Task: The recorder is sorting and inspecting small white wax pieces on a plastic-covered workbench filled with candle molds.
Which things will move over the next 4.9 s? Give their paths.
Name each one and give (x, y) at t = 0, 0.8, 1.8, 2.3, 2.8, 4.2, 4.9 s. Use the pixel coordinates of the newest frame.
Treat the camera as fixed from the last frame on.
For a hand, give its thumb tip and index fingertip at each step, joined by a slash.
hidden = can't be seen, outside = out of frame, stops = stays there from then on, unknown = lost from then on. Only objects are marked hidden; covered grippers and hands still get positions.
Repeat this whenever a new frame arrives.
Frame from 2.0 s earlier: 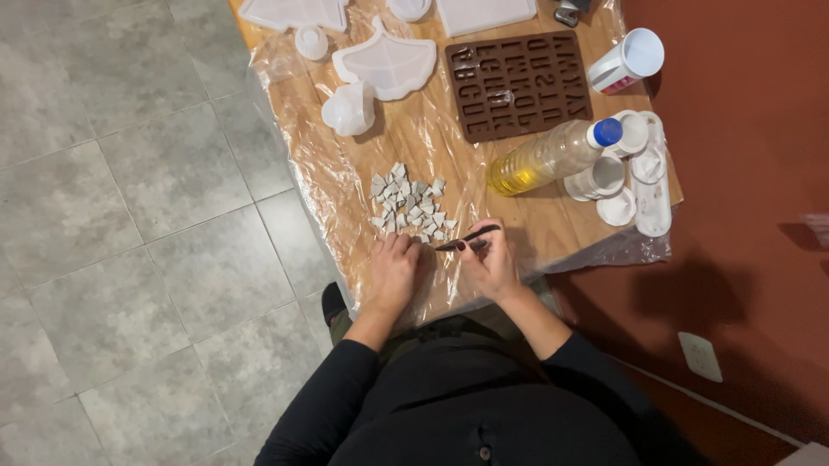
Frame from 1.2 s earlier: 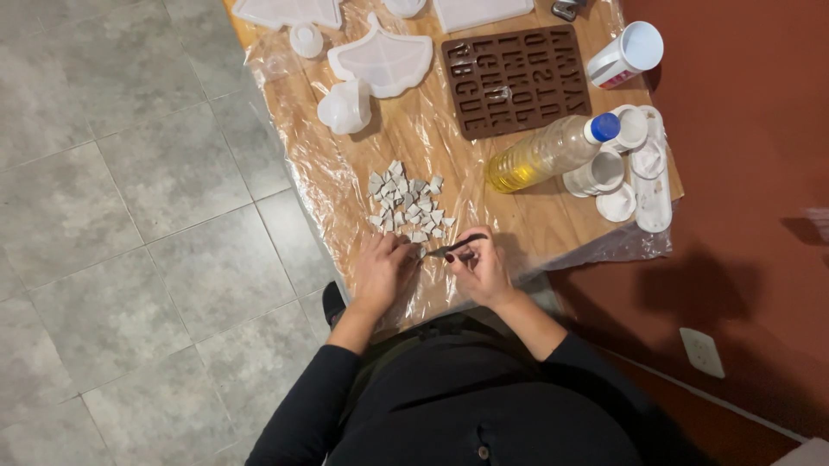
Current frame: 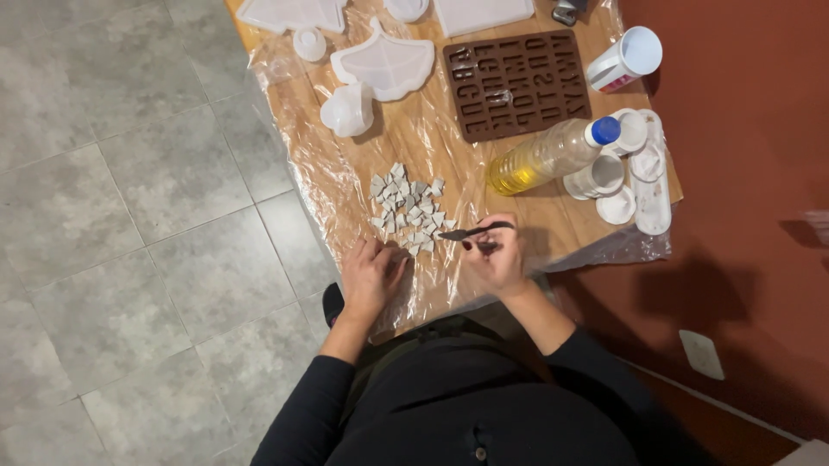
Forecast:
black pliers: (474, 233) (488, 231) (486, 214) stops
small white wax piece: hidden (401, 274) (419, 256) (421, 262) (427, 275) (428, 245) (424, 232)
left hand: (405, 261)/(400, 254) (381, 237)/(374, 225) (423, 266)/(421, 255) (412, 276)/(416, 262) (426, 286)/(435, 284) (420, 250)/(424, 266) (423, 238)/(418, 242)
right hand: (465, 243)/(478, 229) (504, 238)/(502, 228) (426, 257)/(430, 255) (427, 265)/(434, 263) (432, 274)/(447, 285) (426, 238)/(429, 251) (429, 227)/(427, 240)

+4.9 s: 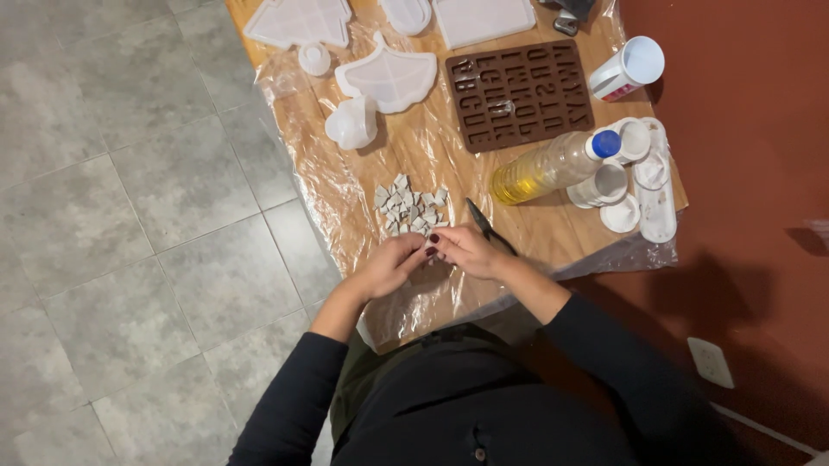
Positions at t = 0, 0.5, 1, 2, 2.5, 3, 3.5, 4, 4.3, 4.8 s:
small white wax piece: hidden hidden hidden hidden hidden hidden (415, 238) (428, 264) (429, 267) (427, 259)
left hand: (427, 250)/(422, 254) (420, 250)/(414, 268) (428, 251)/(423, 257) (428, 241)/(429, 255) (429, 246)/(436, 263) (417, 245)/(409, 254) (416, 248)/(406, 232) (427, 272)/(419, 278) (428, 272)/(417, 284) (429, 264)/(419, 275)
right hand: (433, 239)/(432, 252) (439, 225)/(436, 243) (430, 243)/(435, 253) (442, 238)/(440, 252) (441, 249)/(438, 264) (435, 229)/(439, 233) (423, 234)/(423, 230) (433, 263)/(442, 263) (434, 263)/(444, 269) (444, 249)/(444, 247)

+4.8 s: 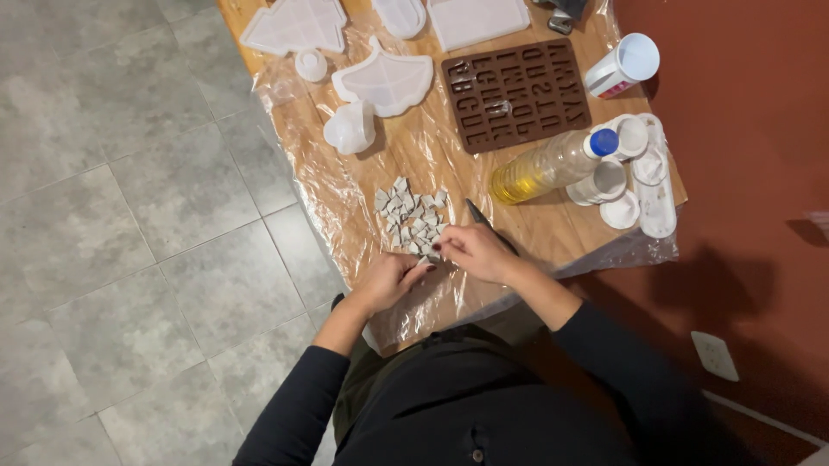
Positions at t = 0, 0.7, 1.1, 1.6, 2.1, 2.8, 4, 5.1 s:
small white wax piece: (425, 261) (436, 284) hidden hidden hidden hidden hidden hidden
small white wax piece: hidden hidden hidden (413, 238) (432, 263) (432, 270) (428, 272) (416, 250)
left hand: (427, 266)/(417, 277) (435, 291)/(436, 313) (425, 263)/(416, 268) (409, 251)/(405, 249) (428, 265)/(430, 278) (425, 273)/(434, 284) (424, 278)/(426, 279) (414, 246)/(416, 250)
right hand: (441, 250)/(442, 249) (440, 280)/(440, 296) (424, 235)/(440, 240) (418, 232)/(414, 229) (436, 259)/(429, 271) (435, 278)/(433, 289) (437, 276)/(438, 276) (421, 256)/(424, 250)

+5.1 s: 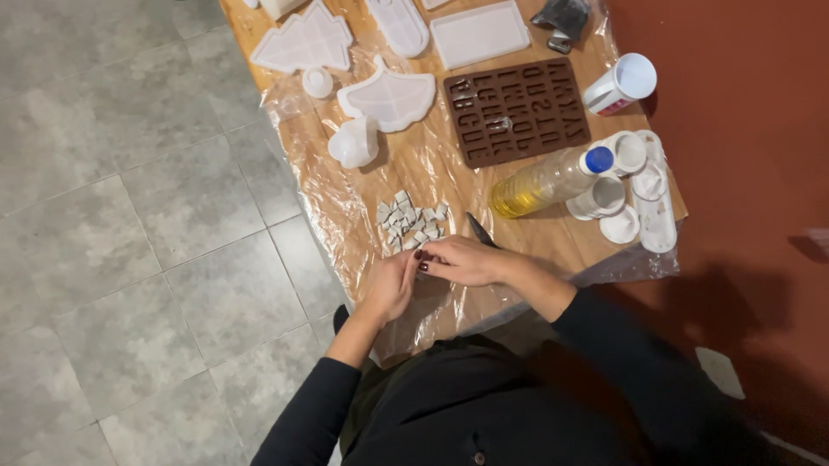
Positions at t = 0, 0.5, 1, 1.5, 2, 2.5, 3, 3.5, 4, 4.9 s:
small white wax piece: hidden hidden hidden hidden (411, 229) (427, 254) (429, 272) hidden hidden hidden
small white wax piece: hidden hidden hidden hidden hidden hidden hidden hidden (417, 238) (430, 266)
left hand: (418, 257)/(421, 261) (428, 267)/(436, 286) (421, 267)/(427, 282) (425, 264)/(413, 267) (390, 261)/(401, 248) (423, 257)/(429, 269) (425, 273)/(431, 287) (420, 268)/(420, 276) (425, 259)/(412, 256) (417, 278)/(421, 270)
right hand: (426, 267)/(428, 261) (434, 278)/(440, 289) (433, 279)/(437, 277) (432, 215)/(425, 213) (419, 229)/(416, 228) (431, 258)/(431, 269) (437, 271)/(434, 285) (436, 257)/(434, 262) (428, 240)/(430, 233) (437, 276)/(440, 269)

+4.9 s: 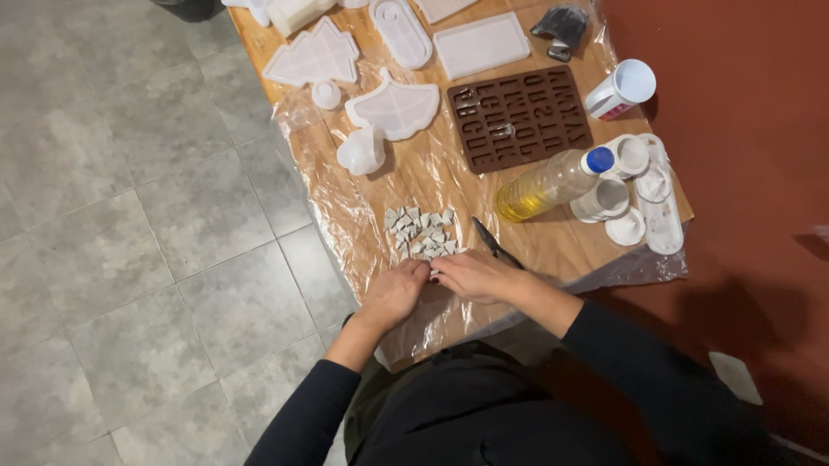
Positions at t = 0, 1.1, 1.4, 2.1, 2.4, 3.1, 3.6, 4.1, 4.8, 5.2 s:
small white wax piece: hidden (428, 230) (422, 234) (438, 280) (442, 282) (442, 261) (441, 267) hidden hidden hidden
left hand: (418, 279)/(422, 272) (411, 281)/(406, 278) (411, 278)/(406, 274) (435, 283)/(434, 290) (435, 294)/(437, 310) (438, 267)/(442, 282) (435, 269)/(439, 287) (421, 262)/(423, 277) (423, 242)/(421, 245) (432, 243)/(433, 256)
right hand: (438, 277)/(441, 270) (425, 236)/(431, 225) (430, 237)/(433, 231) (445, 283)/(447, 289) (447, 283)/(448, 298) (446, 261)/(445, 275) (447, 269)/(441, 279) (444, 259)/(447, 261) (436, 233)/(436, 229) (440, 243)/(435, 255)

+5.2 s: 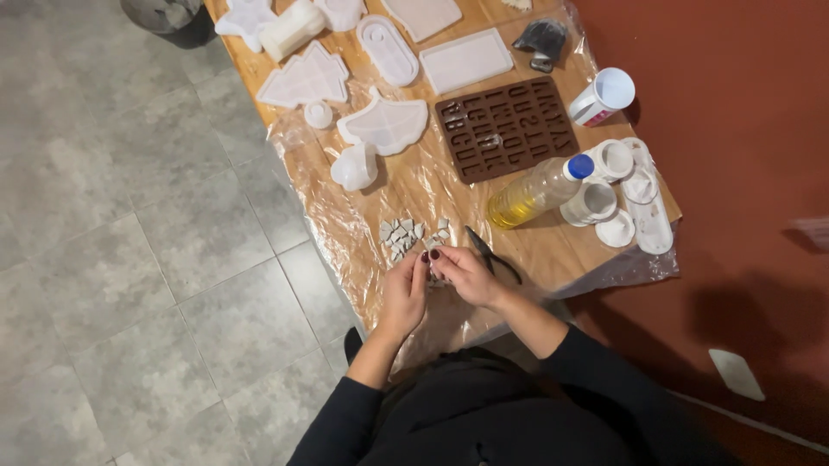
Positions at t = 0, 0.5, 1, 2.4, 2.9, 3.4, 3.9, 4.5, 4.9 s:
left hand: (426, 259)/(427, 271) (423, 256)/(436, 273) (430, 257)/(434, 271) (415, 240)/(415, 247) (424, 238)/(427, 250) (422, 241)/(423, 259) (427, 237)/(435, 261) (425, 236)/(438, 251) (415, 248)/(434, 261)
right hand: (435, 258)/(431, 270) (438, 260)/(429, 264) (439, 255)/(438, 270) (428, 242)/(428, 243) (436, 238)/(426, 242) (439, 238)/(453, 263) (438, 238)/(432, 249) (434, 234)/(423, 248) (427, 248)/(416, 262)

